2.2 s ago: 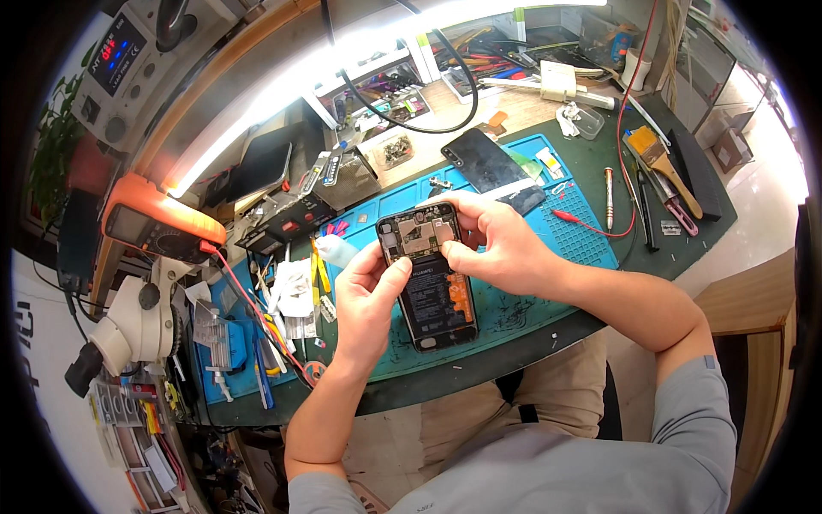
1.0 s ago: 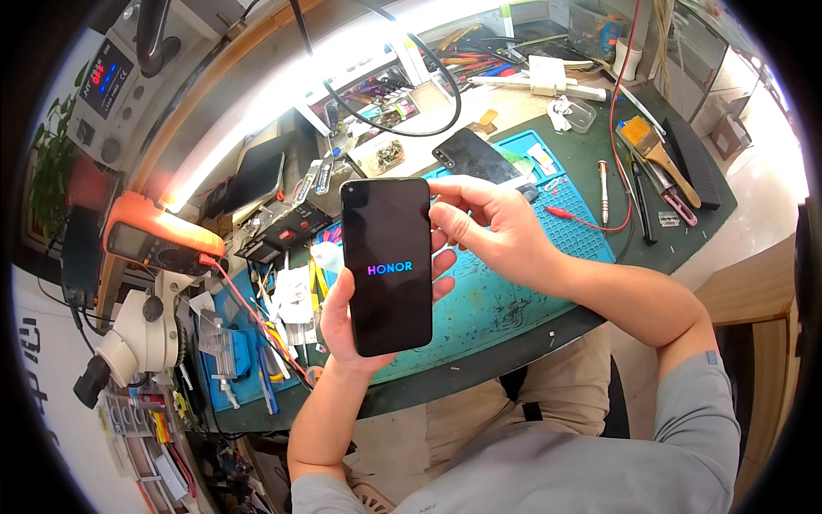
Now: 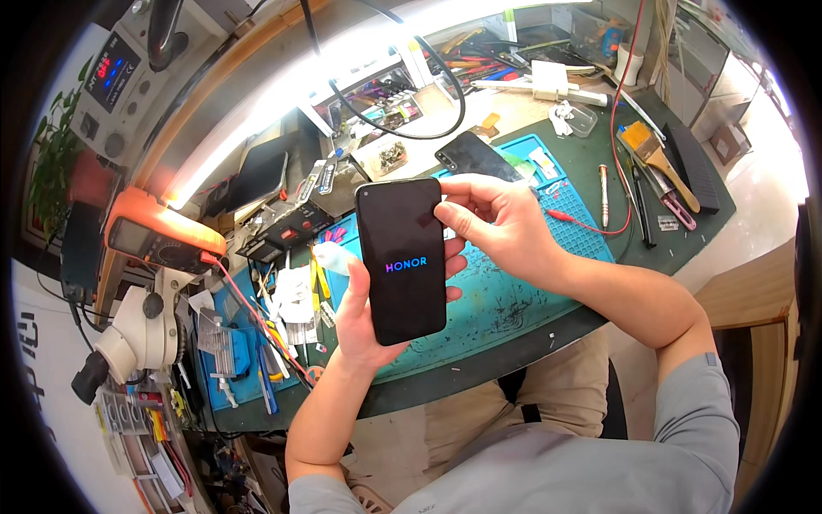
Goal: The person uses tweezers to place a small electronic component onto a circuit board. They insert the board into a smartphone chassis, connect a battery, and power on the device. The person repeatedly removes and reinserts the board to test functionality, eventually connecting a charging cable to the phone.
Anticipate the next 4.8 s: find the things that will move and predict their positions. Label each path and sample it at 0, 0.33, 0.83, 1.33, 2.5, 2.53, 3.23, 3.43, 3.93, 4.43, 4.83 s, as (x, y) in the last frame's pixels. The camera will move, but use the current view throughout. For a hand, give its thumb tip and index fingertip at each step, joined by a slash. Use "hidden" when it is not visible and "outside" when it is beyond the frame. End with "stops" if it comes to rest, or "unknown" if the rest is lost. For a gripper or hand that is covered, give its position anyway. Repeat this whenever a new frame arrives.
black Honor smartphone: (402, 262) (398, 260) (397, 260) (392, 257) (378, 247) (375, 247) (325, 238) (329, 239) stops
black pen-shaped tool: (642, 209) (642, 209) (642, 209) (644, 210) (567, 143) (562, 141) hidden hidden hidden hidden hidden
left hand: (341, 256)/(428, 226) (331, 260)/(420, 226) (329, 259)/(415, 224) (319, 253)/(414, 216) (309, 241)/(398, 203) (307, 241)/(396, 203) (259, 246)/(334, 187) (261, 243)/(339, 188) (266, 244)/(342, 189) unknown
right hand: (440, 210)/(429, 195) (437, 212)/(422, 195) (435, 214)/(424, 195) (628, 151)/(638, 151) (571, 154)/(578, 140) (567, 153)/(575, 139) (546, 161)/(545, 144) (547, 166)/(549, 148) (551, 171)/(553, 152) (553, 173)/(549, 155) (553, 159)/(555, 145)

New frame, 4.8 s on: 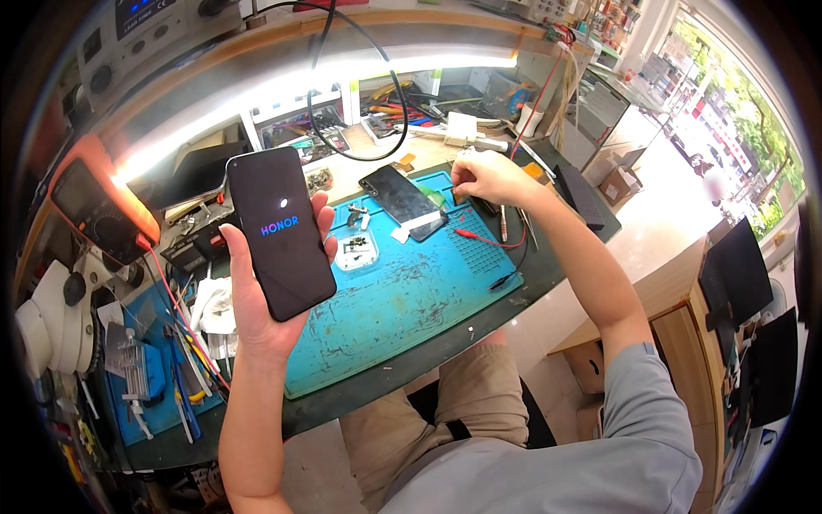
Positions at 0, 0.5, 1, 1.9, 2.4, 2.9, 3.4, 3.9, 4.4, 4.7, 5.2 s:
black Honor smartphone: (280, 235) (281, 235) (285, 235) (290, 237) (319, 249) (310, 252) (312, 256) stops
white multi-head charging cable: (565, 96) (565, 96) (565, 96) (565, 96) (565, 96) (565, 96) (565, 96) (565, 96) (565, 96) (565, 96) (571, 76)
small amber and white film piece: (457, 195) (441, 200) (456, 198) stops
right hand: (458, 192)/(460, 181) (440, 190)/(437, 189) (460, 190)/(461, 190) (393, 201)/(396, 197) (383, 234)/(362, 230) (393, 179)/(403, 180) (531, 26)/(556, 11) (548, 23)/(565, 5) (551, 34)/(563, 10) (562, 50)/(573, 24) (561, 60)/(573, 50)

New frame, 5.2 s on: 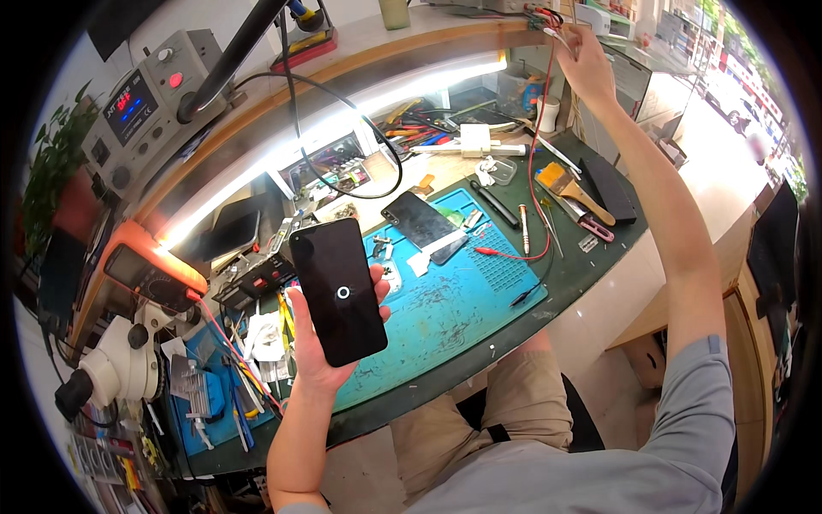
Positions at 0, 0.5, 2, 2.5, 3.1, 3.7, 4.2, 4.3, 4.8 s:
black Honor smartphone: (339, 292) (337, 291) (335, 285) (323, 281) (308, 283) stops
white multi-head charging cable: (570, 62) (649, 135) (639, 257) (628, 283) (616, 267) (608, 280) stops
left hand: (282, 288)/(354, 258) (281, 285)/(354, 255) (288, 276)/(346, 250) (273, 277)/(330, 240) (257, 279)/(307, 243) (268, 286)/(308, 248) (261, 288)/(301, 246) (261, 287)/(299, 245) unknown
right hand: (559, 44)/(570, 30) (666, 170)/(675, 171) (692, 395)/(692, 392) (447, 354)/(429, 351) (372, 353)/(359, 363) (358, 349)/(341, 343) (355, 354)/(340, 344) (359, 358)/(345, 350) (358, 371)/(356, 366)

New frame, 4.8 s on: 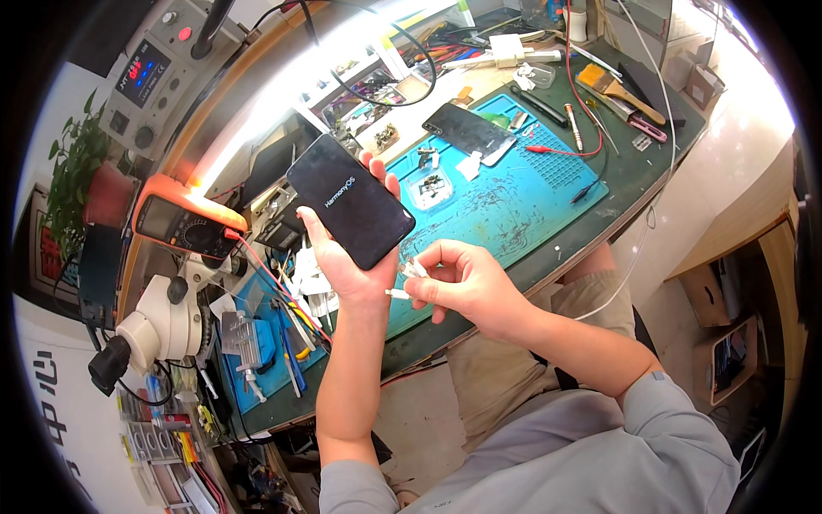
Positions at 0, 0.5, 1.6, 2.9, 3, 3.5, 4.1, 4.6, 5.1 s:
black Honor smartphone: (353, 205) (358, 207) (383, 195) (442, 214) (443, 207) (432, 230) (435, 222) stops
white multi-head charging cable: (668, 176) (666, 180) (672, 208) (662, 183) (668, 182) (665, 182) (665, 191) stops
right hand: (410, 281)/(408, 279) (404, 267)/(410, 263) (471, 230)/(472, 216) (505, 205)/(493, 195) (508, 197)/(497, 187) (487, 218)/(487, 207) (531, 215)/(528, 205) (602, 358)/(589, 343) (608, 353)/(588, 332)

